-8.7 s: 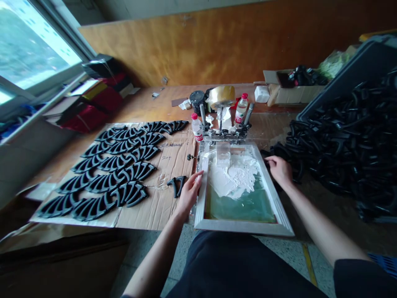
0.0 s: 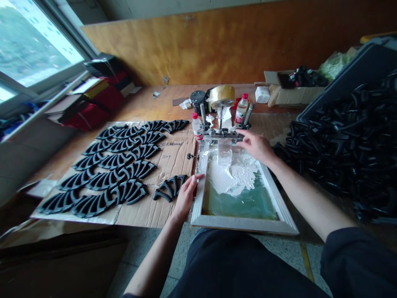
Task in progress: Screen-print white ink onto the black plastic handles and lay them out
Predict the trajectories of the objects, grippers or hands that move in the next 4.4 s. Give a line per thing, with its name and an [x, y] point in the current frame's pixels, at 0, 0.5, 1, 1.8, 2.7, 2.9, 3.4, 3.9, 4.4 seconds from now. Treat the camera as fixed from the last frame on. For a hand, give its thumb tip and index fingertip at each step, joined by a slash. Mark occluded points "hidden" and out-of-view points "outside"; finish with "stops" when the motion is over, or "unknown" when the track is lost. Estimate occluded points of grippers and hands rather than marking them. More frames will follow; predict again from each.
aluminium screen-printing frame: [238, 185] [249, 142] [249, 142] [249, 142] [249, 142] [249, 142] [249, 142] [249, 142] [247, 171]
black plastic handle: [184, 180] [184, 180] [184, 180] [184, 180] [183, 177] [181, 170] [187, 140] [183, 136] [183, 136]
black plastic handle: [177, 184] [177, 184] [177, 184] [177, 184] [170, 175] [169, 167] [181, 139] [178, 137] [178, 137]
black plastic handle: [169, 188] [169, 188] [169, 188] [167, 186] [159, 176] [159, 167] [176, 138] stops
black plastic handle: [163, 195] [163, 195] [163, 195] [160, 192] [149, 180] [149, 171] [169, 138] stops
black plastic handle: hidden [228, 181] [156, 202] [156, 203] [144, 188] [143, 179] [164, 143] stops
black plastic handle: hidden hidden [265, 190] [254, 180] [230, 182] stops
left hand: [196, 178]/[202, 175] [210, 165]/[218, 169] [165, 196]/[171, 200] [180, 197]/[172, 192] [178, 189]/[172, 180] [176, 181]/[170, 173] [183, 146]/[180, 144] [185, 140]/[182, 136] [191, 151]/[204, 157]
right hand: [241, 144]/[238, 133] [232, 184]/[234, 183] [273, 186]/[262, 184] [259, 182]/[252, 178] [190, 192]/[184, 192] [186, 191]/[179, 189] [198, 189]/[191, 186] [219, 191]/[214, 181] unknown

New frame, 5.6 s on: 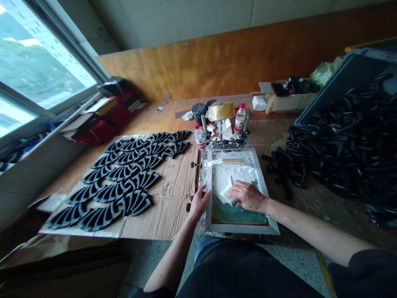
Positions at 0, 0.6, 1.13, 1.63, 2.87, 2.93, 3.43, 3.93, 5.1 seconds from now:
aluminium screen-printing frame: [237, 190] [247, 158] [246, 145] [246, 145] [237, 189] [237, 189] [238, 190] [249, 144] [251, 150]
small squeegee: [234, 199] hidden hidden hidden [234, 198] [238, 201] [229, 181] hidden hidden
black plastic handle: [234, 188] [234, 188] [211, 184] hidden [183, 189] stops
black plastic handle: hidden hidden hidden [247, 179] hidden hidden hidden [231, 188] [172, 189]
left hand: [210, 191]/[207, 186] [192, 153]/[201, 154] [213, 184]/[216, 190] unknown
right hand: [236, 195]/[230, 197] [259, 156]/[259, 160] [246, 187]/[246, 189] [256, 187]/[250, 180] [237, 191]/[232, 195] [240, 193]/[234, 198] [229, 184]/[224, 181] [257, 160]/[258, 161] unknown

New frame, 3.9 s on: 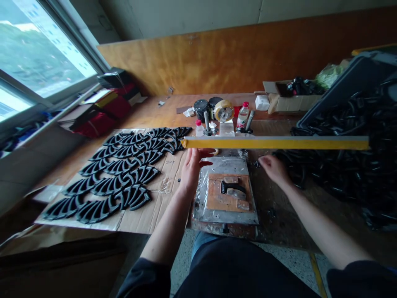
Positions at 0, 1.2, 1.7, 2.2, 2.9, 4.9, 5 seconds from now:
aluminium screen-printing frame: [254, 142] [256, 149] [256, 149] [253, 150] [237, 187] [259, 143] [259, 143]
black plastic handle: [233, 186] [171, 185] [173, 185] [176, 186] stops
black plastic handle: hidden hidden [232, 186] hidden hidden hidden [168, 187]
left hand: [196, 149]/[202, 145] [177, 190]/[177, 194] [180, 180]/[178, 184] [193, 145]/[206, 158] [209, 189]/[207, 181] unknown

